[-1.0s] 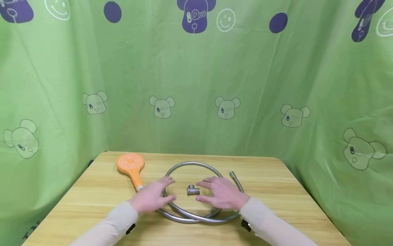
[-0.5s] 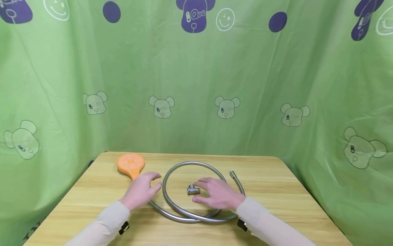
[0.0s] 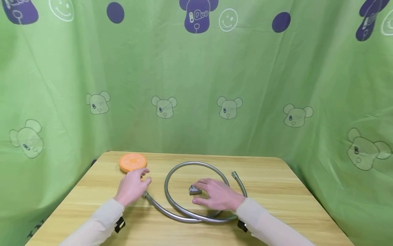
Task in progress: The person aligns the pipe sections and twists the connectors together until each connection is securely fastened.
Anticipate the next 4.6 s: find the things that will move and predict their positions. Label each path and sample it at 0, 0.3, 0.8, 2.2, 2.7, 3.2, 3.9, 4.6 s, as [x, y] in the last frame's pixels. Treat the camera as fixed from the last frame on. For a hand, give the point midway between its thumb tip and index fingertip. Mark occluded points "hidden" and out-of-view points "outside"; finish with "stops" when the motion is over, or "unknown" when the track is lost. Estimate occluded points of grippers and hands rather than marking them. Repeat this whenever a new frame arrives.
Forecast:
left hand: [160, 173] [152, 171] [147, 172] [150, 169] stops

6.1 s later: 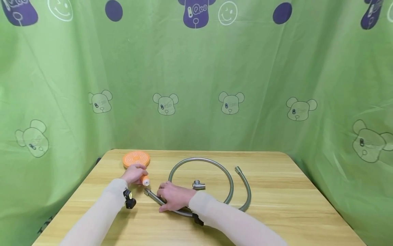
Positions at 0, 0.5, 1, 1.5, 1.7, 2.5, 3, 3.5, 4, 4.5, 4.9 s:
orange shower head: [137, 163] [137, 163] [137, 163] [137, 162] [135, 162] [124, 159] [123, 158] [122, 157] [122, 157] [120, 156] [117, 156]
left hand: [157, 170] [158, 170] [157, 168] [157, 168] [156, 167] [149, 165] [149, 164] [148, 164] [148, 164] [147, 163] [145, 162]
right hand: [169, 204] [170, 204] [169, 204] [169, 204] [168, 203] [167, 201] [168, 194] [168, 189] [166, 183] [163, 182] [162, 181]

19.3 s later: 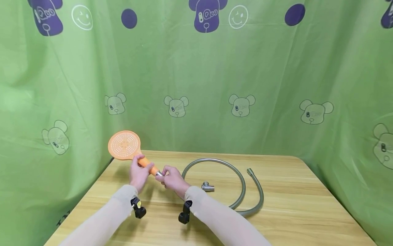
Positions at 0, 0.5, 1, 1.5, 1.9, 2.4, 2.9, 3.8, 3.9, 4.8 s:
orange shower head: [128, 150] [130, 149] [129, 154] [132, 157] [135, 160] [137, 163] [138, 166] stops
left hand: [160, 159] [159, 159] [159, 161] [159, 164] [161, 167] [162, 169] stops
right hand: [169, 177] [169, 177] [168, 178] [170, 179] [177, 176] [184, 175] [190, 175] [203, 175] [205, 175] [220, 175]

